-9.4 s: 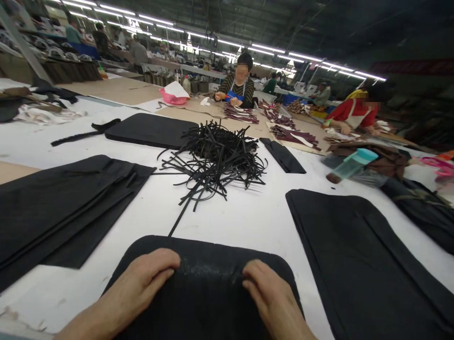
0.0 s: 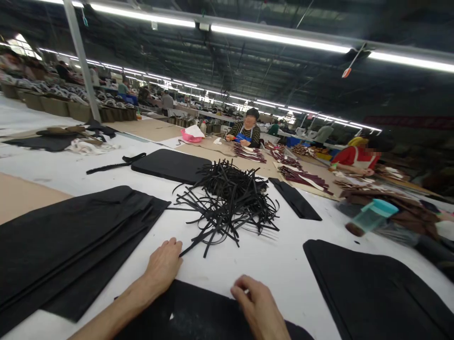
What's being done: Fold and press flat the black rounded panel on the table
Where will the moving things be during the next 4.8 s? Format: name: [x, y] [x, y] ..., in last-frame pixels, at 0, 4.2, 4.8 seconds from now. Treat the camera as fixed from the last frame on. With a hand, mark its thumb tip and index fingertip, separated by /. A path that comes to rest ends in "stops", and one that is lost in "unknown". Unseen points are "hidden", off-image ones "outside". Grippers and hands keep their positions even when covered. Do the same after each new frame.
black rounded panel: [206, 321] outside outside
thin black strip: [196, 242] outside outside
left hand: [174, 258]/[179, 258] [172, 315]/[160, 336] [166, 316]/[157, 333]
right hand: [228, 279]/[227, 291] outside unknown

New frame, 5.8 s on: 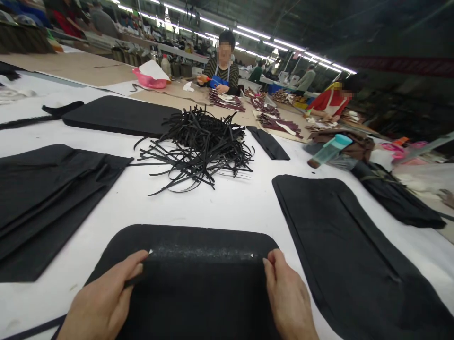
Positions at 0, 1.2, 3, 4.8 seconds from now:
black rounded panel: [199, 295] [198, 288] [196, 283] [196, 283]
thin black strip: [46, 327] [46, 327] [208, 293] [208, 251]
left hand: [133, 276]/[149, 255] [136, 302]/[178, 273] [159, 293]/[144, 314] [150, 239]/[147, 247]
right hand: [266, 260]/[263, 266] [258, 286]/[241, 267] [256, 278]/[259, 297] unknown

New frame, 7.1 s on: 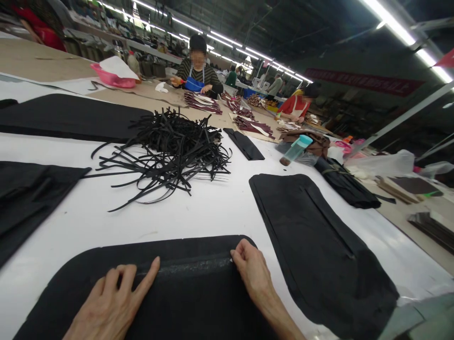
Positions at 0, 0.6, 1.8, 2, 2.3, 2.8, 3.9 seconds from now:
left hand: [118, 296]/[155, 262] [121, 292]/[161, 260] [148, 288]/[180, 264] [153, 285]/[188, 261] [129, 290]/[164, 267] [80, 302]/[129, 273] [110, 326]/[138, 291]
right hand: [235, 250]/[238, 260] [203, 272]/[189, 258] [207, 276]/[198, 259] [205, 276]/[198, 259] [231, 273]/[219, 260] [240, 272]/[225, 258] [183, 253]/[175, 251]

